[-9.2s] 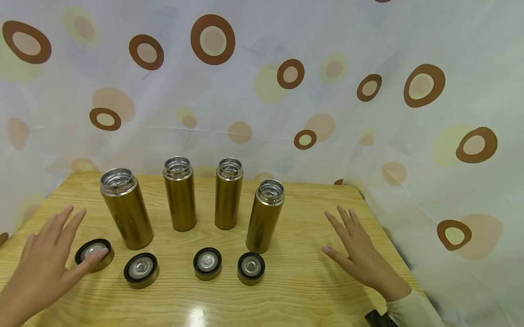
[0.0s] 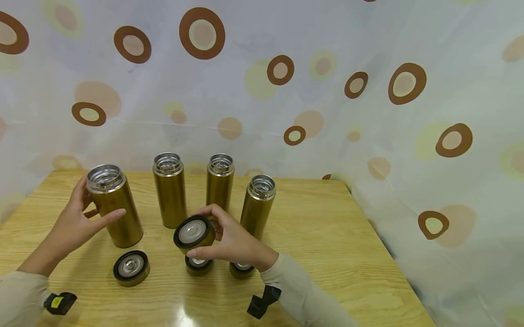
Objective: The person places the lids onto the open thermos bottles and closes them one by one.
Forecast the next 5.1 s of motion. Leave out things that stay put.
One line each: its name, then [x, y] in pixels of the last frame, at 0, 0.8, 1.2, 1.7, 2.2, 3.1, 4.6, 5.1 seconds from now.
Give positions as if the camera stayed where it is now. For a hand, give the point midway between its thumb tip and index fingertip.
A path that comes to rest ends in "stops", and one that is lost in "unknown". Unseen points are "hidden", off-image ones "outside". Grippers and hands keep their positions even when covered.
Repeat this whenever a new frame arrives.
gold thermos lid with black rim: [194, 234] [193, 223] [183, 202] [156, 170] [133, 159] [99, 168] [98, 173] [98, 173]
right hand: [201, 230] [198, 217] [192, 198] [164, 164] [137, 159] [105, 168] [100, 175] [103, 174]

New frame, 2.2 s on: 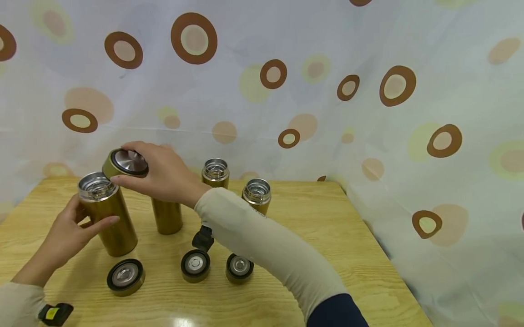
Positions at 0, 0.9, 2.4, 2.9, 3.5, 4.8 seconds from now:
gold thermos lid with black rim: [125, 165] [90, 175] [89, 180] stops
right hand: [130, 165] [97, 175] [92, 182] [94, 181] [101, 181] [89, 188]

